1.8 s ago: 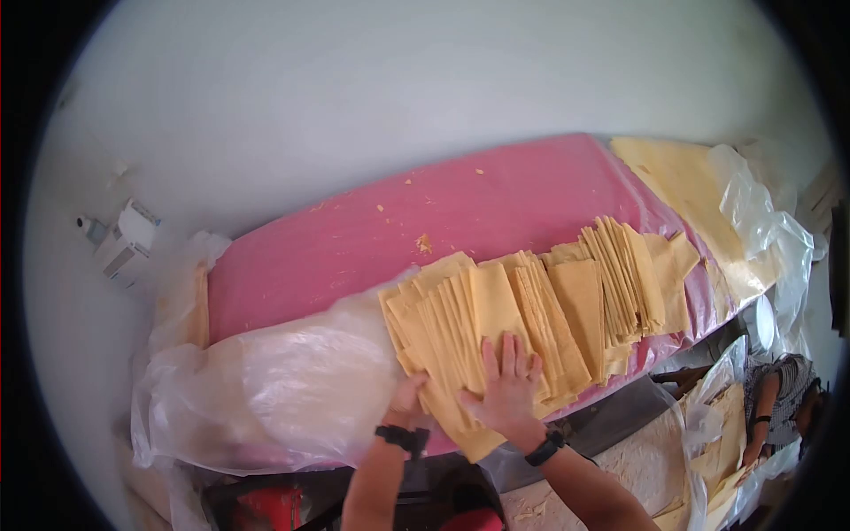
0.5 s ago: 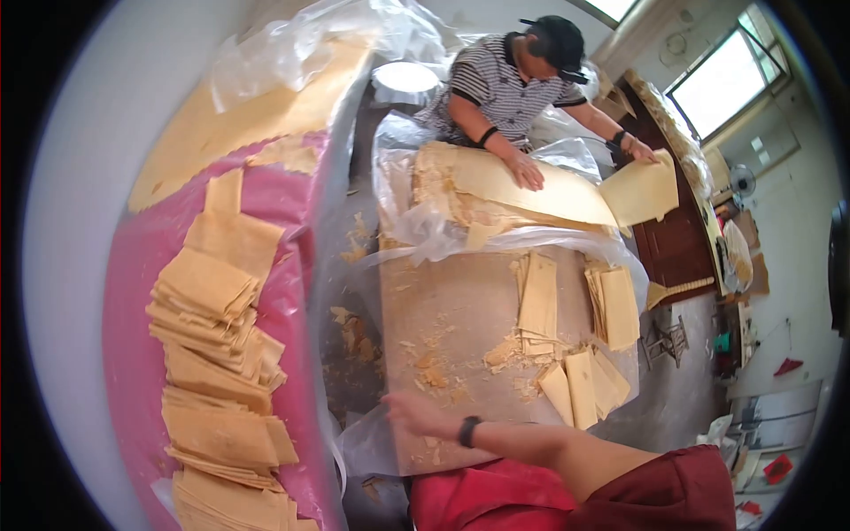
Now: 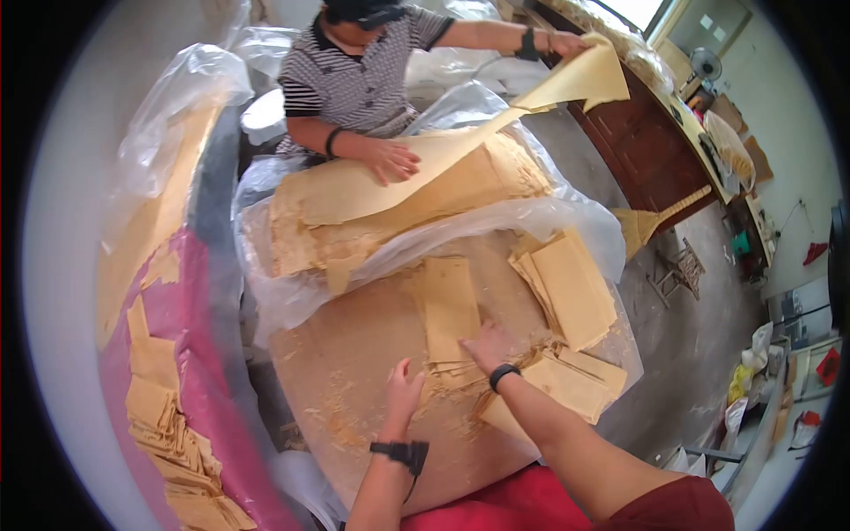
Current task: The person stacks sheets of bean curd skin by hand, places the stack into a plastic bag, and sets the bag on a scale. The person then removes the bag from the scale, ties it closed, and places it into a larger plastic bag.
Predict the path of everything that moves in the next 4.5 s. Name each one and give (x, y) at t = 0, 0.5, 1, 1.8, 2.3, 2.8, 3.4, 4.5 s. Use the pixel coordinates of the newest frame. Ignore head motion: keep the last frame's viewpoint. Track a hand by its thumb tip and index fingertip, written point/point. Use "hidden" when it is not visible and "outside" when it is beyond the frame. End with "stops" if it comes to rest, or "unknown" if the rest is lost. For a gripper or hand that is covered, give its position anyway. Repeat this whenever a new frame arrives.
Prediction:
large pile of folded bean curd sheets: (568, 285) (568, 285) (556, 294) (527, 303) (500, 333) (362, 485) outside (156, 504)
small stack of folded bean curd sheets: (449, 309) (469, 309) hidden hidden hidden hidden hidden hidden
left hand: (418, 376)/(404, 361) (471, 340)/(464, 333) (558, 307)/(522, 294) (505, 304)/(507, 303) (498, 369)/(493, 358) (354, 519)/(367, 499) outside (169, 529)/outside
right hand: (467, 341)/(488, 327) (488, 338)/(490, 320) (601, 286)/(600, 283) (555, 297)/(548, 271) (536, 342)/(533, 292) outside/(385, 486) outside (157, 513)/(138, 497)

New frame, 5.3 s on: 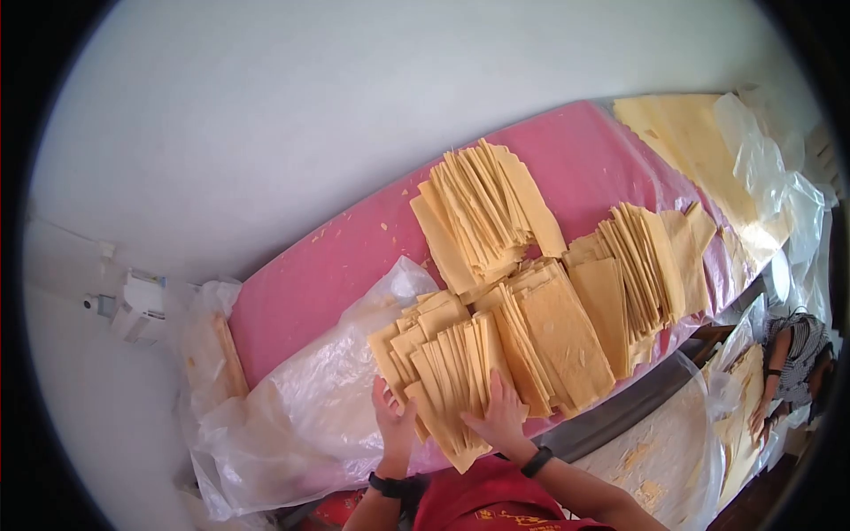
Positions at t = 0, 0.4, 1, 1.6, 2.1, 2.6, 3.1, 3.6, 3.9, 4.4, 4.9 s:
thick stack of folded bean curd sheets: (458, 382) (459, 385) (500, 368) (539, 406) (598, 467) (629, 513) outside (631, 520) (610, 525) (593, 519) (589, 518)
left hand: (412, 400)/(379, 377) (422, 418)/(393, 393) (495, 415)/(484, 387) (489, 408)/(501, 388) (615, 494)/(620, 443) outside/(627, 509) outside/(643, 529) (641, 529)/(652, 512) (635, 527)/(635, 513) (600, 530)/(600, 516) (598, 529)/(594, 513)
right hand: (466, 416)/(496, 373) (463, 406)/(497, 359) (487, 397)/(525, 356) (569, 409)/(552, 397) (642, 463)/(622, 453) outside/(653, 523) outside outside/(649, 530) outside/(631, 527) outside outside

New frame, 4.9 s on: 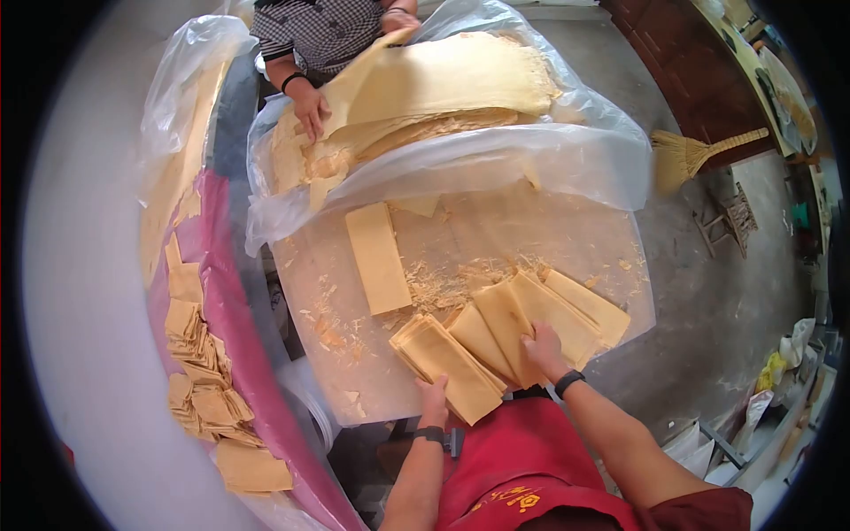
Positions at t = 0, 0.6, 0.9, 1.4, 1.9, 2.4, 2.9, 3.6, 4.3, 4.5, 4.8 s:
thick stack of folded bean curd sheets: (446, 368) (445, 368) (447, 369) (448, 368) (449, 368) (448, 369) (448, 368) (447, 368) (463, 376) stops
fanned bunch of folded bean curd sheets: (558, 319) (558, 319) (558, 319) (554, 316) (565, 320) (571, 319) (544, 331) (546, 341) (479, 363) (463, 356) (388, 368)
few folded bean curd sheets: (502, 335) (494, 340) (484, 342) hidden hidden hidden hidden hidden hidden hidden hidden
left hand: (445, 375)/(424, 371) (429, 377)/(421, 371) (446, 374)/(423, 370) (446, 374)/(421, 371) (445, 373)/(422, 370) (444, 373)/(421, 369) (445, 373)/(422, 369) (443, 373)/(417, 373) (440, 376)/(450, 363) (411, 375)/(418, 364) (342, 392)/(333, 370)
right hand: (524, 338)/(533, 329) (484, 363)/(492, 338) (499, 350)/(509, 332) (555, 320)/(562, 305) (582, 327)/(582, 307) (601, 312)/(600, 297) (555, 336)/(557, 322) (552, 345)/(549, 335) (492, 352)/(479, 347) (483, 350)/(471, 345) (376, 370)/(373, 360)

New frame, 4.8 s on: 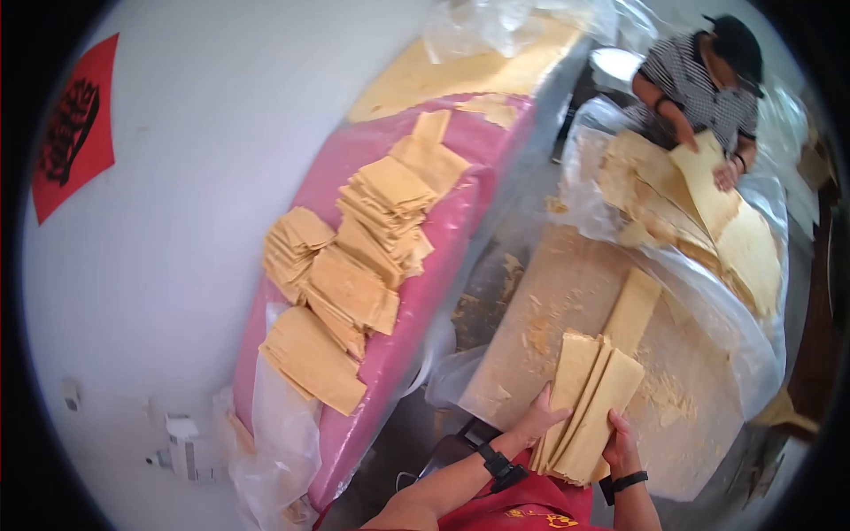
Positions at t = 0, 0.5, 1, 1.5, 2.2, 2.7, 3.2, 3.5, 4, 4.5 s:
thick stack of folded bean curd sheets: (594, 445) (594, 445) (594, 445) (594, 445) (592, 433) (595, 432) (529, 398) (509, 397) (452, 397) (440, 387)
fanned bunch of folded bean curd sheets: (588, 408) (569, 391) (630, 324) (627, 319) hidden hidden hidden hidden hidden hidden
left hand: (571, 407)/(565, 381) (348, 284)/(333, 283) (461, 312)/(451, 292) (620, 327)/(608, 310) (588, 437)/(568, 421) (601, 437)/(598, 420) (529, 397)/(528, 386) (505, 393)/(508, 383) (439, 393)/(450, 385) (424, 378)/(435, 376)
right hand: (611, 411)/(603, 398) (575, 392)/(576, 379) (635, 333)/(646, 330) (635, 322)/(630, 326) (612, 438)/(633, 423) (612, 430)/(612, 422) (692, 428)/(711, 426) (629, 375)/(653, 357) (481, 357)/(489, 334) (570, 399)/(591, 387)

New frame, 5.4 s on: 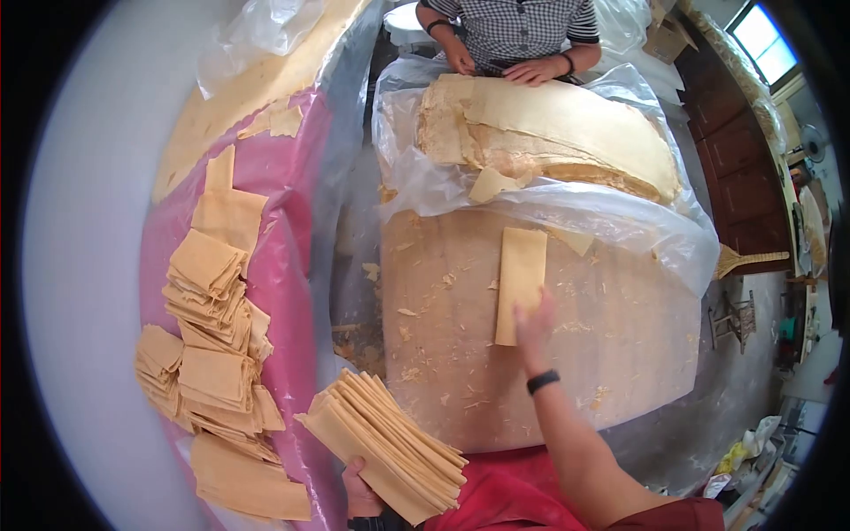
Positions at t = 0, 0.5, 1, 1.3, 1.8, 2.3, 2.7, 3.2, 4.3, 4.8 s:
thick stack of folded bean curd sheets: (385, 445) (442, 414) (476, 390) (476, 394) (529, 405) (582, 409) (663, 433) (748, 460) (799, 358) (813, 317)
single folded bean curd sheet: (521, 285) (545, 303) (505, 386) hidden hidden hidden hidden hidden hidden hidden
left hand: (360, 460)/(369, 435) (434, 422)/(430, 403) (474, 393)/(441, 389) (479, 399)/(442, 383) (517, 424)/(503, 391) (575, 428)/(554, 383) (660, 478)/(637, 418) (731, 489)/(749, 444) (811, 350)/(809, 343) (821, 303)/(818, 305)
right hand: (512, 303)/(543, 288) (534, 305)/(536, 289) (500, 394)/(511, 365) (489, 396)/(506, 359) (551, 417)/(561, 364) (602, 433)/(596, 393) (689, 424)/(667, 417) (759, 467)/(757, 452) (800, 370)/(795, 361) (817, 325)/(811, 314)

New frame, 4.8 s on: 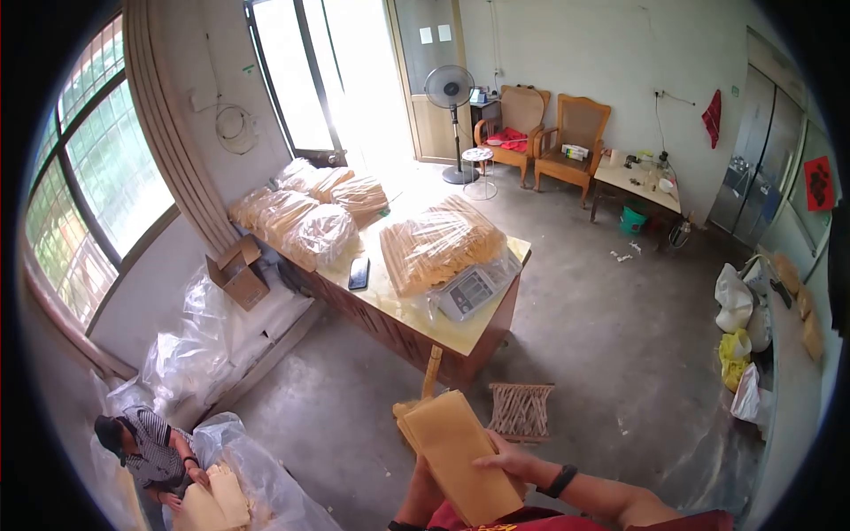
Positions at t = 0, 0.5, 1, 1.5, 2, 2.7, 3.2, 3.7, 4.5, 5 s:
thick stack of folded bean curd sheets: (460, 455) (438, 371) (428, 353) (445, 331) (442, 332) (446, 327) (437, 337) (432, 339) (424, 347) (435, 329)
thin bundle of folded bean curd sheets: hidden hidden hidden hidden hidden hidden hidden (454, 320) (447, 219) (447, 219)
left hand: (425, 449)/(445, 436) (410, 361)/(429, 359) (402, 353)/(417, 350) (426, 335)/(426, 332) (432, 337)/(420, 333) (424, 334)/(421, 330) (426, 345)/(407, 339) (432, 341)/(400, 342) (417, 349)/(395, 348) (429, 330)/(406, 327)
right hand: (474, 463)/(474, 432) (451, 373)/(463, 354) (442, 351)/(449, 336) (458, 329)/(459, 310) (458, 325)/(454, 314) (466, 306)/(468, 305) (450, 325)/(449, 321) (457, 317)/(452, 311) (478, 228)/(479, 215) (456, 330)/(453, 317)

